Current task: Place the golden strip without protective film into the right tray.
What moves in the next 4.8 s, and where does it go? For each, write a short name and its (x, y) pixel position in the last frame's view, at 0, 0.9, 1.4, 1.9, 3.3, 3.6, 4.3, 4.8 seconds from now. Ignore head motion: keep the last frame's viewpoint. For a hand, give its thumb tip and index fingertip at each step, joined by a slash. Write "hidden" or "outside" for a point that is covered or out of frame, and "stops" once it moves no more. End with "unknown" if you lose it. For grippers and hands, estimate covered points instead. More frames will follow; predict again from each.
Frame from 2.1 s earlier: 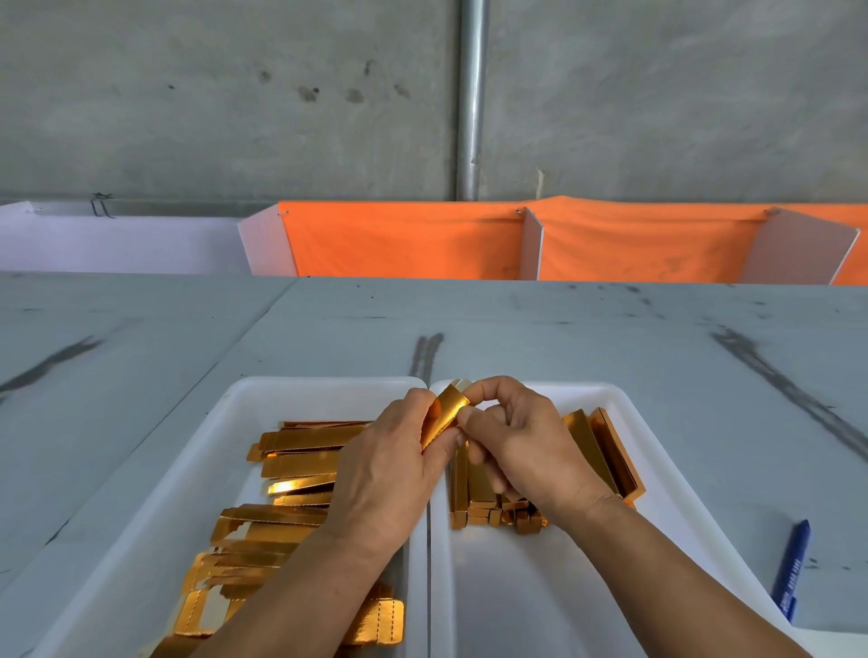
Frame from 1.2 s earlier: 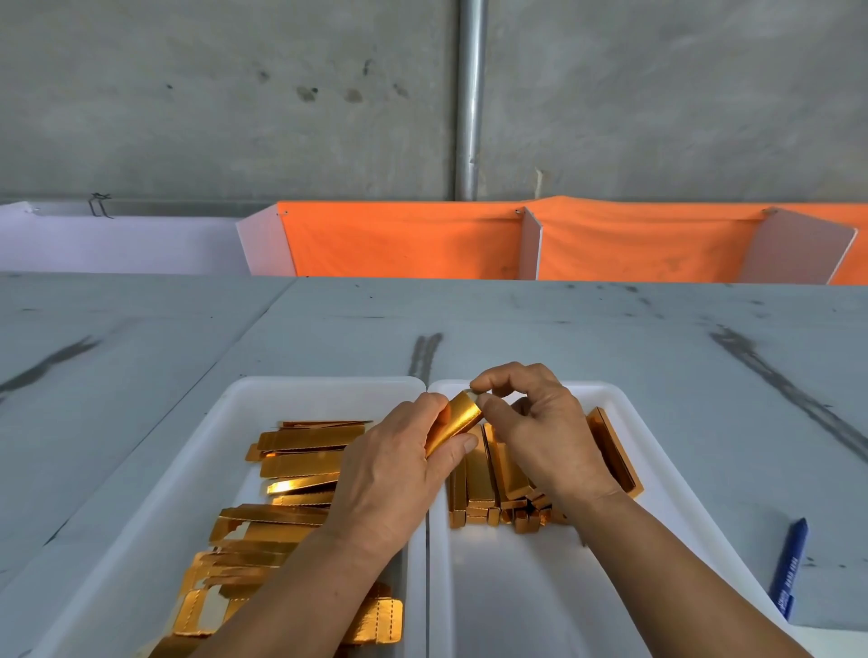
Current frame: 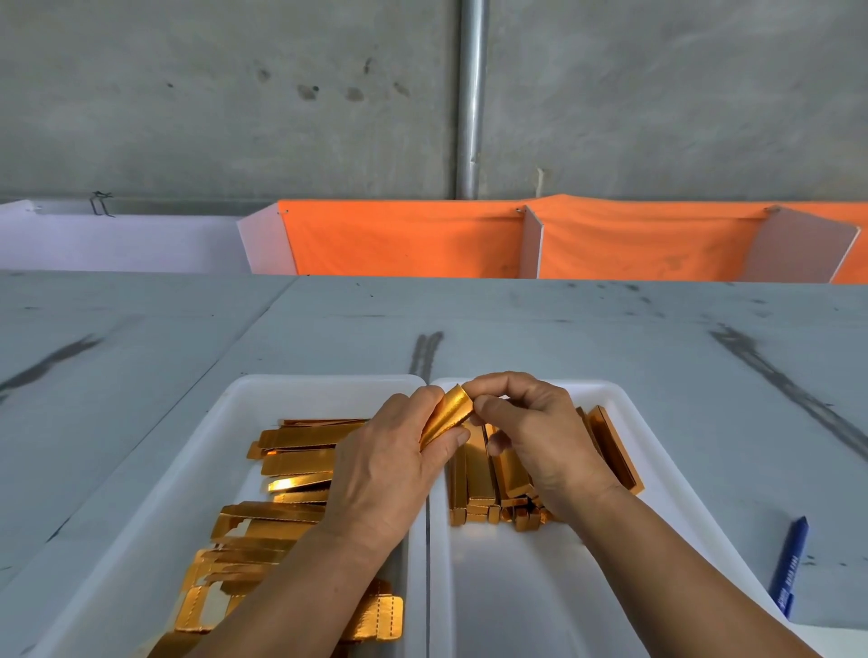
golden cardboard strip: (445, 417) (457, 426) (459, 427) (455, 422) (454, 427) (451, 423) (441, 420) (440, 424)
left hand: (473, 436)/(448, 384) (484, 442)/(461, 401) (488, 447)/(465, 405) (484, 441)/(460, 402) (481, 442)/(458, 404) (474, 438)/(453, 404) (469, 432)/(445, 400) (462, 429)/(441, 397)
right hand: (476, 397)/(458, 389) (480, 394)/(475, 401) (479, 396)/(479, 397) (484, 391)/(467, 388) (479, 396)/(470, 398) (490, 406)/(464, 392) (473, 404)/(459, 393) (456, 410)/(457, 405)

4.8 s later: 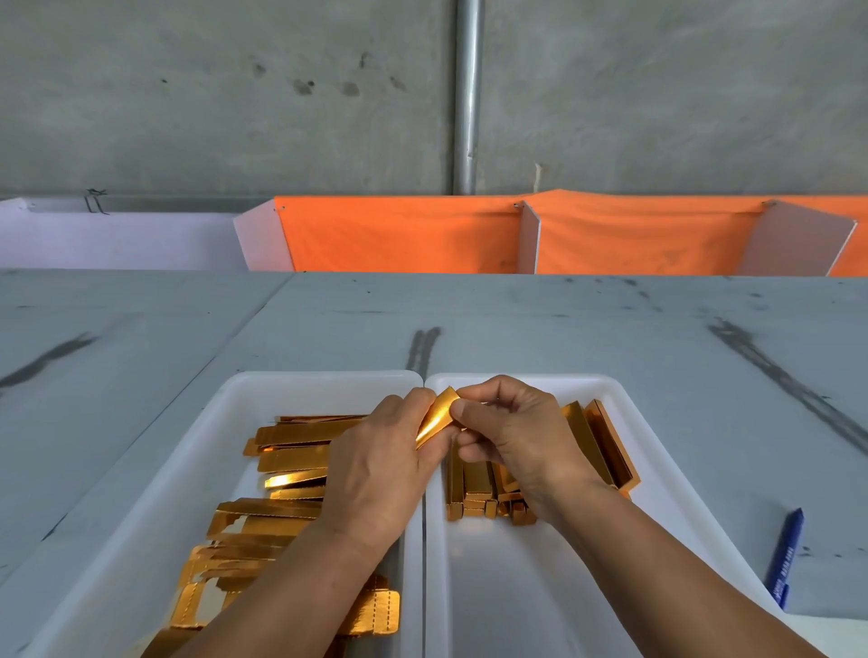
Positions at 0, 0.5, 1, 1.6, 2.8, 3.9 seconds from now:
golden cardboard strip: (435, 419) (437, 421) (440, 428) (436, 430) (441, 417) (480, 453)
left hand: (458, 424)/(437, 393) (459, 423)/(440, 388) (435, 389)/(444, 391) (437, 394)/(441, 398) (434, 395)/(433, 393) (364, 462)/(372, 429)
right hand: (452, 405)/(453, 400) (455, 402)/(455, 406) (476, 384)/(473, 383) (467, 388)/(462, 382) (444, 411)/(442, 392) (477, 423)/(476, 403)

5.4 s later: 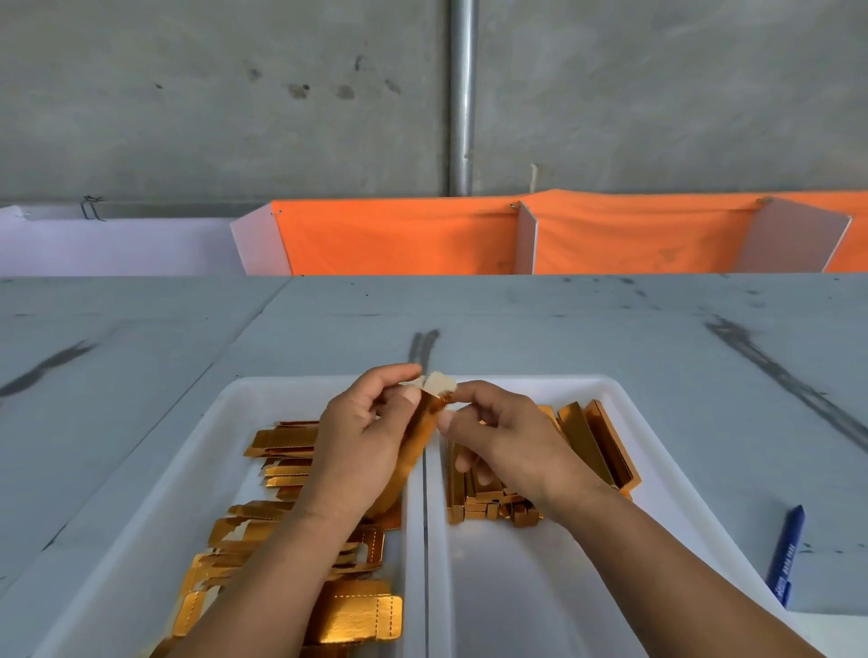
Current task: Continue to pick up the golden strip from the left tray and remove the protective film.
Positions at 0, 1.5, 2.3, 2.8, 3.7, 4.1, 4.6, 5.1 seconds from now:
golden cardboard strip: (410, 448) (438, 417) (427, 411) (431, 416) (442, 420) stops
left hand: (409, 384)/(422, 365) (468, 430)/(448, 386) (455, 421)/(429, 409) (460, 426)/(431, 409) (470, 435)/(444, 409) (471, 433)/(442, 408) (469, 435)/(444, 411) (466, 429)/(444, 399)
right hand: (439, 410)/(433, 397) (474, 385)/(463, 410) (465, 393)/(459, 402) (457, 405)/(451, 398) (473, 391)/(464, 397) (468, 390)/(461, 385) (470, 404)/(461, 406) (456, 407)/(452, 404)

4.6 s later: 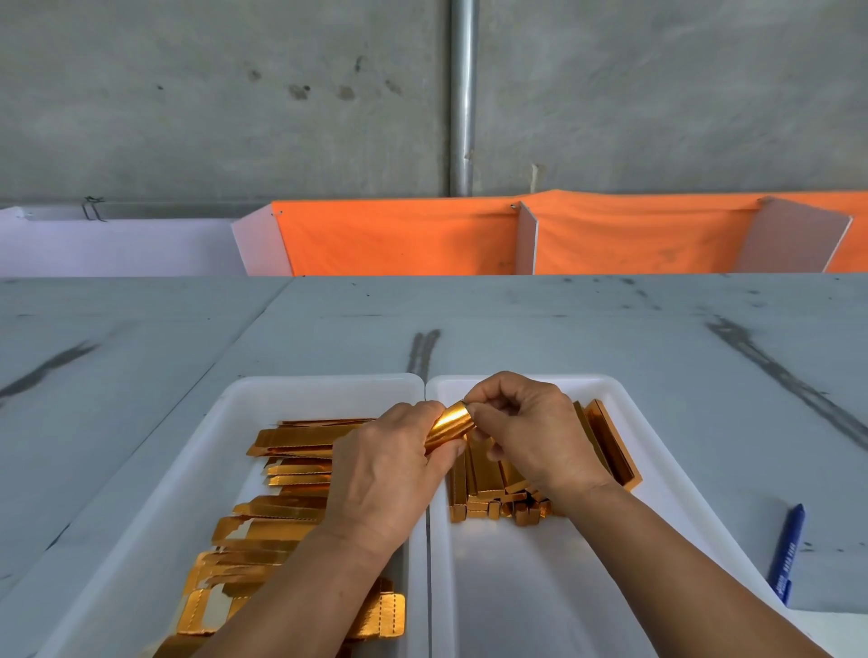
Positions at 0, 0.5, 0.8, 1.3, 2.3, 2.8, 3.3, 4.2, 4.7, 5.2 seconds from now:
left hand: (471, 434)/(445, 410) (467, 428)/(445, 398) (469, 428)/(450, 390) (465, 437)/(444, 403) (478, 433)/(450, 429) (473, 431)/(446, 430) (476, 435)/(451, 431) (478, 437)/(452, 436) (476, 437)/(451, 434) (472, 432)/(449, 426)
right hand: (471, 404)/(462, 405) (458, 406)/(453, 403) (457, 410)/(457, 409) (458, 411)/(452, 414) (486, 380)/(471, 399) (467, 390)/(462, 395) (466, 400)/(464, 400) (467, 403)/(468, 402) (468, 401)/(465, 405) (474, 403)/(459, 398)

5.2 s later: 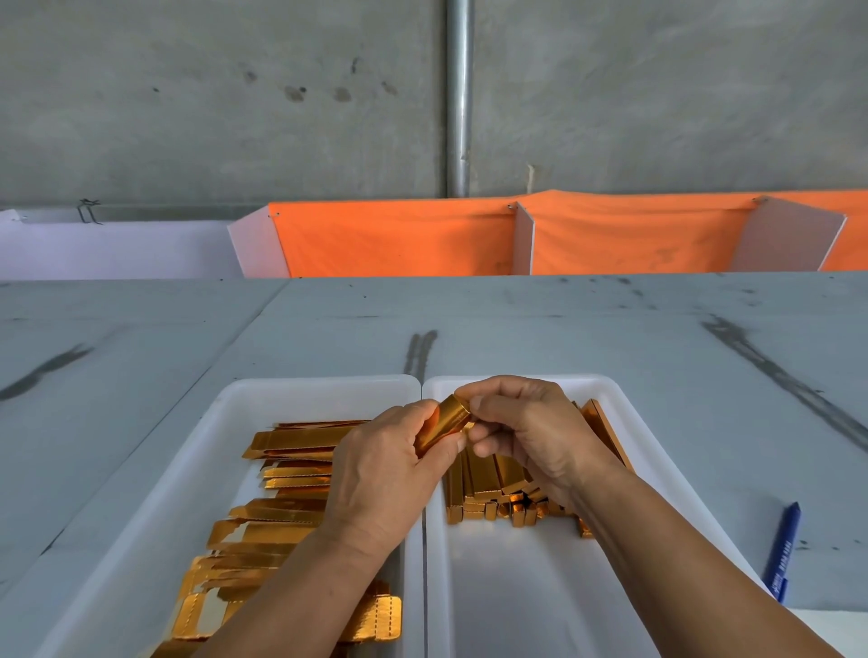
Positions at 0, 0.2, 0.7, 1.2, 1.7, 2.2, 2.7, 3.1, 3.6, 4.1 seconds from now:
golden cardboard strip: (442, 423) (441, 423) (440, 424) (433, 421) (441, 427) (440, 428) (420, 381) (421, 381) (424, 392) (424, 393)
left hand: (468, 433)/(445, 427) (465, 432)/(442, 424) (462, 433)/(436, 425) (461, 429)/(432, 415) (465, 433)/(442, 405) (458, 447)/(442, 411) (440, 397)/(410, 352) (433, 395)/(437, 359) (437, 395)/(433, 362) (449, 396)/(445, 367)
right hand: (470, 404)/(454, 399) (467, 400)/(453, 397) (464, 402)/(456, 405) (457, 404)/(447, 402) (453, 404)/(458, 417) (456, 415)/(454, 408) (475, 395)/(466, 391) (465, 410)/(455, 411) (437, 393)/(432, 411) (420, 439)/(408, 424)

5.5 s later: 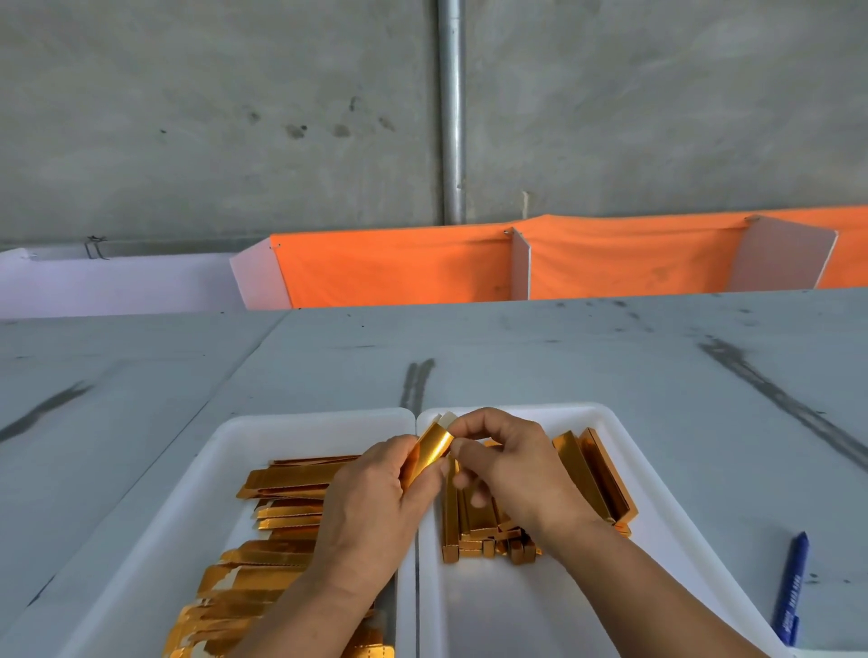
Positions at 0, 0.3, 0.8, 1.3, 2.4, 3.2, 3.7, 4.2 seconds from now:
golden cardboard strip: (427, 453) (428, 460) (441, 461) (440, 463) (424, 443) (442, 448) (445, 449) (440, 455)
left hand: (451, 464)/(431, 476) (455, 469)/(438, 470) (468, 479)/(446, 477) (466, 481)/(448, 465) (449, 454)/(430, 453) (463, 466)/(433, 478) (464, 470)/(437, 473) (465, 466)/(439, 463)
right hand: (456, 440)/(444, 439) (448, 444)/(443, 452) (469, 424)/(455, 419) (461, 428)/(458, 431) (449, 431)/(427, 409) (488, 407)/(458, 417) (471, 409)/(449, 426) (454, 427)/(445, 429)

